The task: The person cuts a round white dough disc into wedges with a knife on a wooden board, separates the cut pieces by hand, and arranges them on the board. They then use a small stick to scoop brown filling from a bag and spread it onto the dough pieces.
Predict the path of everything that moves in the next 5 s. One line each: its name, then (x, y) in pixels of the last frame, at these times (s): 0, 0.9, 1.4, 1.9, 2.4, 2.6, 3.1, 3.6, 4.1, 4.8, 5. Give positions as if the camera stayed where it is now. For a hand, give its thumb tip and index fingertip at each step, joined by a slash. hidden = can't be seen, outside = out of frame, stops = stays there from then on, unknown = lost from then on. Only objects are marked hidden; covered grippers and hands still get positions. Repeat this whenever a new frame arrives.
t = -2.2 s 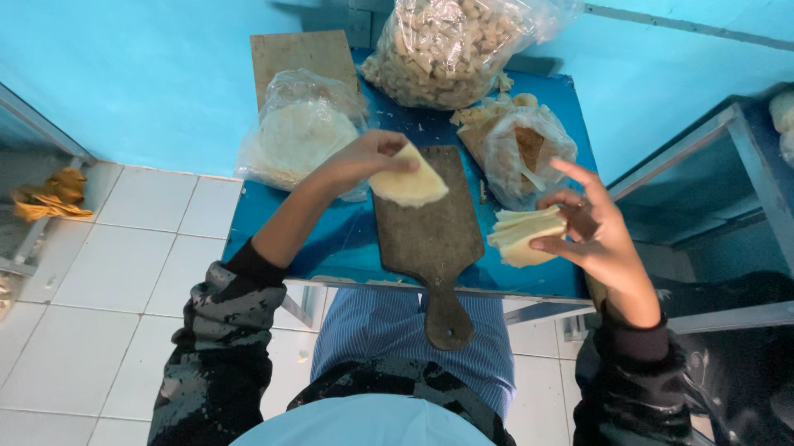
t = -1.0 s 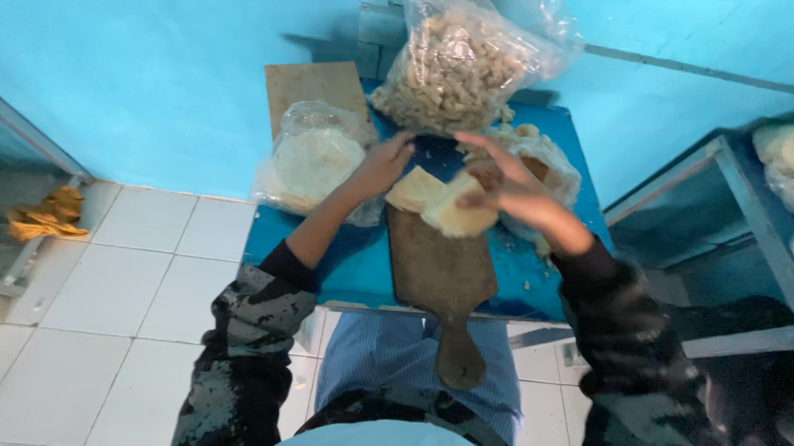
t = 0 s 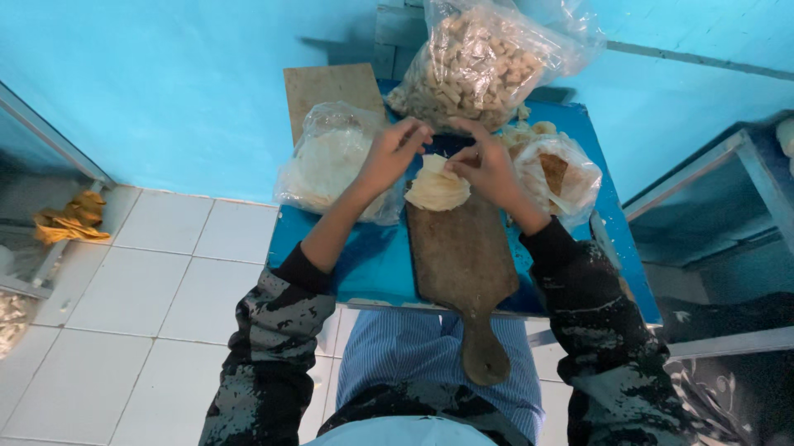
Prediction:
thin dough wedge sheet: (435, 166) (478, 159) (475, 215) (469, 225) (472, 229) (477, 224) (483, 233) (465, 237) (470, 235) (469, 227) (472, 227)
left hand: (424, 132)/(429, 133) (441, 155)/(457, 182) (464, 211)/(472, 187) (441, 225)/(457, 202) (463, 226)/(461, 219) (468, 230)/(471, 218) (471, 232)/(475, 216) (466, 207)/(480, 199) (476, 213)/(480, 212) (471, 223)/(473, 214) (473, 222)/(468, 217)
right hand: (449, 168)/(453, 121) (497, 167)/(505, 128) (500, 216)/(518, 179) (495, 220)/(507, 188) (479, 242)/(497, 196) (495, 226)/(513, 189) (497, 227)/(513, 190) (493, 222)/(516, 191) (481, 230)/(494, 194) (486, 227)/(511, 192) (485, 227)/(511, 192)

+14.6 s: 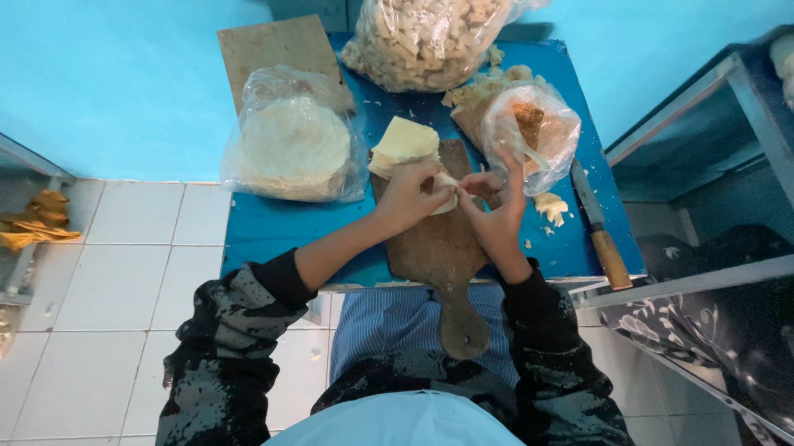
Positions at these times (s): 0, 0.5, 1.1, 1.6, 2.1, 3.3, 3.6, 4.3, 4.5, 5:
left hand: (452, 191)/(443, 182) (450, 189)/(451, 191) (451, 192)/(444, 189) (449, 197)/(449, 187) (446, 197)/(449, 196) (445, 197)/(449, 192) (446, 194)/(449, 191) (446, 198)/(445, 194) stops

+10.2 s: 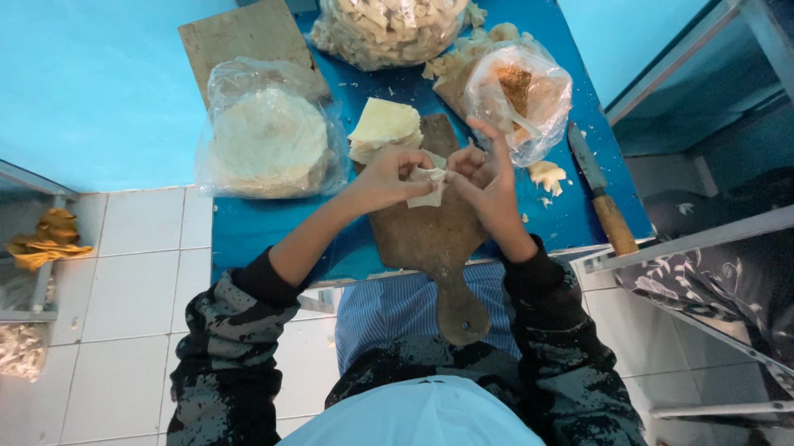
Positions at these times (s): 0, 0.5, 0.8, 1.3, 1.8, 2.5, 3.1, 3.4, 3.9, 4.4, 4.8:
thin dough wedge sheet: (427, 185) (430, 177) (432, 175) (435, 168) (435, 175) (442, 208) stops
thin dough wedge sheet: hidden hidden hidden hidden hidden hidden (376, 125) (432, 188) (442, 177) (441, 179) (433, 180)
left hand: (434, 187)/(431, 182) (426, 166)/(424, 160) (422, 161)/(420, 154) (416, 163)/(416, 154) (417, 196)/(413, 192) (391, 147)/(385, 132) (373, 110)/(377, 110) (433, 169)/(432, 167) (416, 193)/(417, 189) (414, 209)/(417, 204) (407, 158)/(406, 151)
right hand: (448, 178)/(472, 120) (449, 177)/(475, 122) (460, 159)/(474, 129) (463, 162)/(465, 137) (463, 177)/(458, 146) (459, 174)/(450, 144) (455, 170)/(470, 128) (445, 195)/(452, 139) (464, 185)/(457, 145) (470, 194)/(461, 157) (477, 189)/(464, 156)

